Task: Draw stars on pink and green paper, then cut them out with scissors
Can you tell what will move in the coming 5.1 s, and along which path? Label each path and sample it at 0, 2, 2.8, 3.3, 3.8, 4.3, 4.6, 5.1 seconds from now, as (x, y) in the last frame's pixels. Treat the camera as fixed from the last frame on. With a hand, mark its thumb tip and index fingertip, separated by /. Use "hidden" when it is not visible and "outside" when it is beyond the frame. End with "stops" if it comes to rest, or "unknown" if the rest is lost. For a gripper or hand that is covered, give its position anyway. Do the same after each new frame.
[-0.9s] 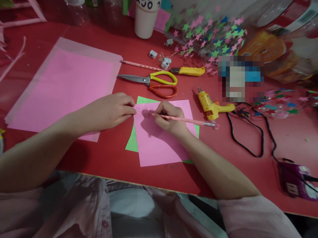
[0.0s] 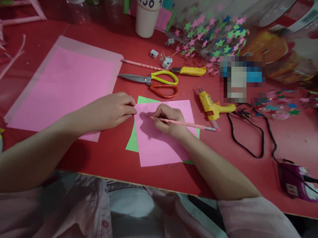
pink pencil with eraser: (185, 124) (190, 121) (190, 121) (191, 121) (195, 122) (196, 121) (192, 123) (187, 126)
left hand: (133, 113)/(132, 118) (135, 115)/(140, 120) stops
right hand: (155, 119)/(159, 120) (160, 118)/(163, 120) (159, 116)/(165, 118) (160, 115)/(166, 117) (163, 118)/(169, 120) (164, 119)/(169, 119) (162, 119)/(166, 120) (157, 119)/(161, 120)

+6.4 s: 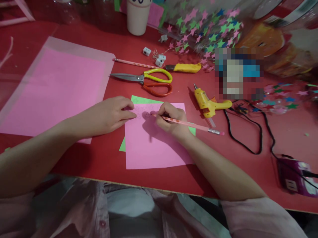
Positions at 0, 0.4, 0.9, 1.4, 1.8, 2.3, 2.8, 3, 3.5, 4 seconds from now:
pink pencil with eraser: (189, 124) (184, 128) (183, 127) (187, 116) (184, 123) (181, 122) (181, 122) (181, 122) (182, 121) (186, 122)
small pink paper sheet: (157, 135) (157, 135) (157, 135) (148, 137) (145, 138) stops
left hand: (129, 116)/(136, 118) (131, 116)/(135, 119) (130, 116)/(135, 118) (127, 112)/(131, 113) (131, 120)/(136, 116) stops
right hand: (156, 116)/(162, 118) (153, 120)/(158, 123) (153, 120)/(157, 123) (154, 113)/(159, 114) (153, 120)/(156, 119) (151, 121)/(155, 123) (151, 119)/(156, 121) (152, 117)/(157, 120) (153, 118)/(159, 119) (156, 121)/(161, 121)

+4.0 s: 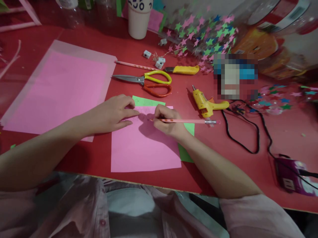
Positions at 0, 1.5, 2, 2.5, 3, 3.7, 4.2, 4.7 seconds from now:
pink pencil with eraser: (185, 121) (179, 126) (184, 126) (181, 129) (178, 132) (194, 111) (189, 117) (189, 123)
left hand: (133, 121)/(138, 115) (132, 120)/(138, 116) (133, 120)/(137, 115) (133, 120)/(137, 117) (133, 120)/(136, 117) (134, 118)/(135, 117) (141, 116)/(138, 115) (140, 117)/(146, 114)
right hand: (156, 121)/(161, 120) (152, 120)/(157, 122) (155, 118)/(160, 120) (153, 122)/(157, 123) (150, 125)/(153, 127) (161, 105)/(164, 110) (160, 112)/(161, 112) (160, 116)/(162, 115)

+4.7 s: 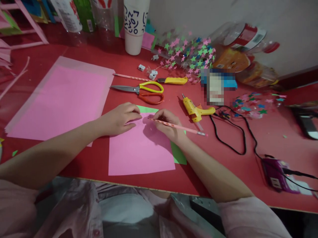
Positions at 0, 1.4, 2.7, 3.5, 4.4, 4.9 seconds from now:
pink pencil with eraser: (179, 127) (177, 125) (181, 124) (182, 123) (174, 132) (180, 129)
right hand: (154, 122)/(156, 120) (152, 124)/(155, 126) (153, 122)/(159, 124) (155, 124)/(160, 125) (149, 126)/(152, 128) (154, 124)/(158, 126)

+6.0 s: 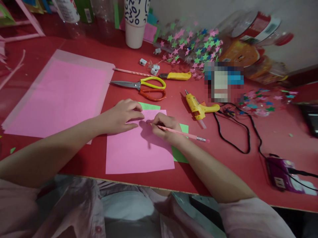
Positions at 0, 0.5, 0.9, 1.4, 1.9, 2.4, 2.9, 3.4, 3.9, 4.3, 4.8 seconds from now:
pink pencil with eraser: (179, 132) (180, 128) (180, 129) (184, 124) (182, 123) (180, 122) (180, 122) (184, 121) (186, 120) (183, 123) (177, 127)
small pink paper sheet: (139, 140) (139, 140) (139, 140) (134, 140) stops
right hand: (153, 127)/(156, 128) (154, 125)/(157, 126) (153, 124)/(156, 126) (156, 118)/(160, 117) (155, 121)/(157, 123) (153, 122)/(156, 123) (154, 118)/(157, 120) (156, 119)/(161, 121) (157, 121)/(162, 121) (155, 121)/(159, 123) (151, 122)/(155, 123)

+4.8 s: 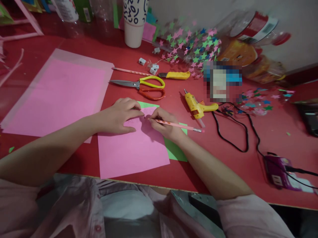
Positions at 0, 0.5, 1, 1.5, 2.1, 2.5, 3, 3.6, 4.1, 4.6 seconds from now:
pink pencil with eraser: (176, 126) (179, 127) (182, 126) (180, 129) (178, 130) (179, 125) (178, 125) (188, 117) (184, 116) (184, 115)
right hand: (150, 120)/(154, 122) (153, 120)/(156, 122) (156, 118)/(159, 121) (154, 122)/(157, 124) (152, 125)/(155, 126) (154, 122)/(157, 124) (153, 122)/(156, 124) (158, 111)/(163, 113) (156, 118)/(159, 119) (156, 117)/(159, 119)

